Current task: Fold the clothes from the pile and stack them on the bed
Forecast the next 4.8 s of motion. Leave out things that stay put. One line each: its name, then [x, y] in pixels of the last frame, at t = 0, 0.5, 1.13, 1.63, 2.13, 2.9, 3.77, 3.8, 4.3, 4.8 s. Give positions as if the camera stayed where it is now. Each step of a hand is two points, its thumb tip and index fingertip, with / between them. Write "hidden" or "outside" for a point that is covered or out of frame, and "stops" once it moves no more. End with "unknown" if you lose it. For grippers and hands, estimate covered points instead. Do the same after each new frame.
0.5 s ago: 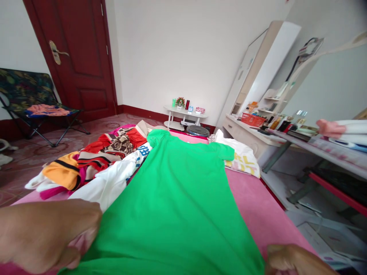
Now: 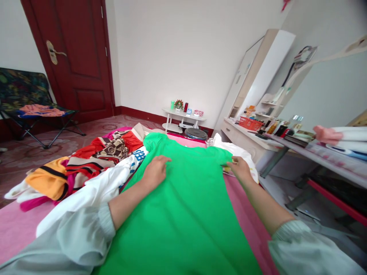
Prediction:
green T-shirt: [183, 202] [184, 197] [187, 196] [187, 192] [184, 200] [184, 200] [173, 198] [174, 198] [173, 201] [173, 208]
left hand: [165, 167]/[173, 162] [165, 165]/[166, 158] [170, 172]/[168, 164] [170, 171]/[168, 163] [170, 172]/[168, 163] [171, 174]/[166, 164] [153, 143]/[143, 145] [153, 144]/[143, 145] [164, 140]/[162, 138] [160, 177]/[165, 168]
right hand: [227, 161]/[231, 157] [223, 152]/[221, 148] [210, 146]/[209, 140] [203, 150]/[204, 149] [183, 154]/[187, 150] [191, 180]/[195, 170] [177, 176]/[176, 169] [177, 176]/[176, 169] [177, 176]/[176, 169] [181, 174]/[183, 164]

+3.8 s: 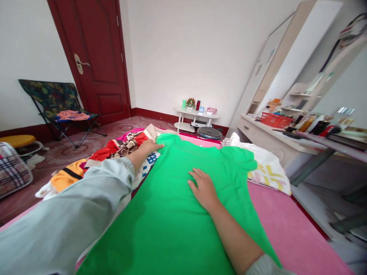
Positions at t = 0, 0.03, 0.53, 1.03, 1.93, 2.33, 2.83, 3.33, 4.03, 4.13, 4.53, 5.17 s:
green T-shirt: [186, 202] [187, 203] [186, 206] [187, 214] [184, 209] [200, 210] [203, 201] [203, 196] [200, 192] [201, 192] [202, 198] [203, 224]
left hand: [165, 145]/[155, 147] [165, 145]/[155, 147] [176, 142]/[174, 139] [172, 183]/[177, 172] [136, 227]/[119, 232] [169, 242]/[163, 240] [200, 188]/[201, 185] [194, 181]/[193, 170] [193, 180]/[192, 170] [193, 180]/[192, 169] [193, 180]/[193, 169] [188, 204]/[190, 197]
right hand: [190, 181]/[189, 173] [190, 181]/[189, 173] [190, 181]/[189, 173] [195, 179]/[196, 168] [192, 151]/[192, 152] [201, 144]/[202, 144] [206, 161]/[207, 155] [205, 153]/[203, 147] [202, 150]/[202, 149] [203, 149]/[202, 149] [198, 162]/[198, 156] [206, 185]/[200, 175]

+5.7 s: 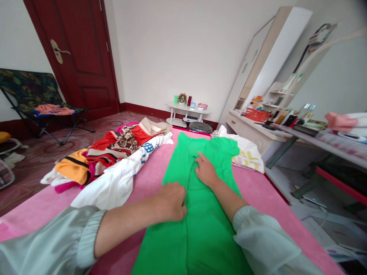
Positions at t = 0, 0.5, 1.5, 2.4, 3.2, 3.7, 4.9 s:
green T-shirt: [196, 199] [200, 190] [206, 186] [198, 201] [190, 191] [191, 180] [196, 180]
left hand: [182, 208]/[180, 209] [191, 207]/[190, 212] [190, 168]/[189, 160] [190, 164]/[190, 160] [191, 141]/[192, 141] [188, 150]/[189, 150] [196, 153]/[196, 152]
right hand: [199, 168]/[195, 162] [198, 164]/[197, 159] [227, 146]/[230, 146] [256, 243]/[259, 237] [205, 225]/[199, 208] [204, 155]/[202, 153] [205, 142]/[206, 136]

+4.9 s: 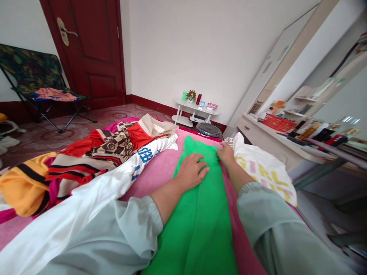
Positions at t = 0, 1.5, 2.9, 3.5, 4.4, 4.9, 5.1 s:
green T-shirt: [201, 199] [194, 237] [198, 197] [199, 192] [202, 198] stops
left hand: [208, 169]/[207, 167] [176, 201]/[183, 184] unknown
right hand: [217, 151]/[218, 144] [228, 236]/[219, 208] [221, 171]/[222, 164] [219, 171]/[220, 160] [204, 165]/[209, 157] [208, 183]/[215, 172] [210, 192]/[216, 178]

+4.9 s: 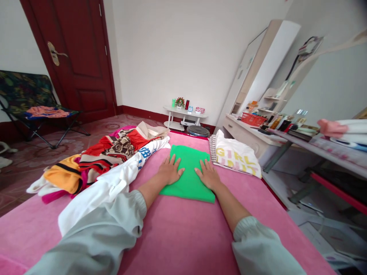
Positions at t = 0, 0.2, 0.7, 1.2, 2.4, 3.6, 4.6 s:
green T-shirt: [189, 173] [189, 173] [189, 173] [184, 174] [185, 174] [186, 165] [189, 185]
left hand: [185, 169]/[180, 159] [183, 175]/[178, 163] [190, 183]/[188, 170] [171, 152]/[174, 150] [175, 150]/[173, 143] [170, 190]/[172, 180] [213, 248]/[220, 246]
right hand: [195, 168]/[201, 160] [197, 173]/[202, 165] [194, 172]/[194, 161] [185, 167]/[186, 161] [187, 167]/[192, 160] unknown

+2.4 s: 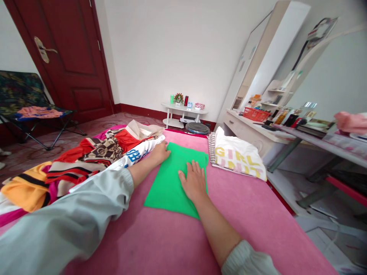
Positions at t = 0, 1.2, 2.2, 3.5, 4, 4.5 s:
green T-shirt: [179, 179] [176, 173] [181, 196] [181, 189] [182, 195] [183, 195]
left hand: [169, 151]/[167, 143] [158, 202]/[161, 189] outside [161, 183]/[166, 173] [160, 183]/[164, 173] [161, 181]/[160, 174]

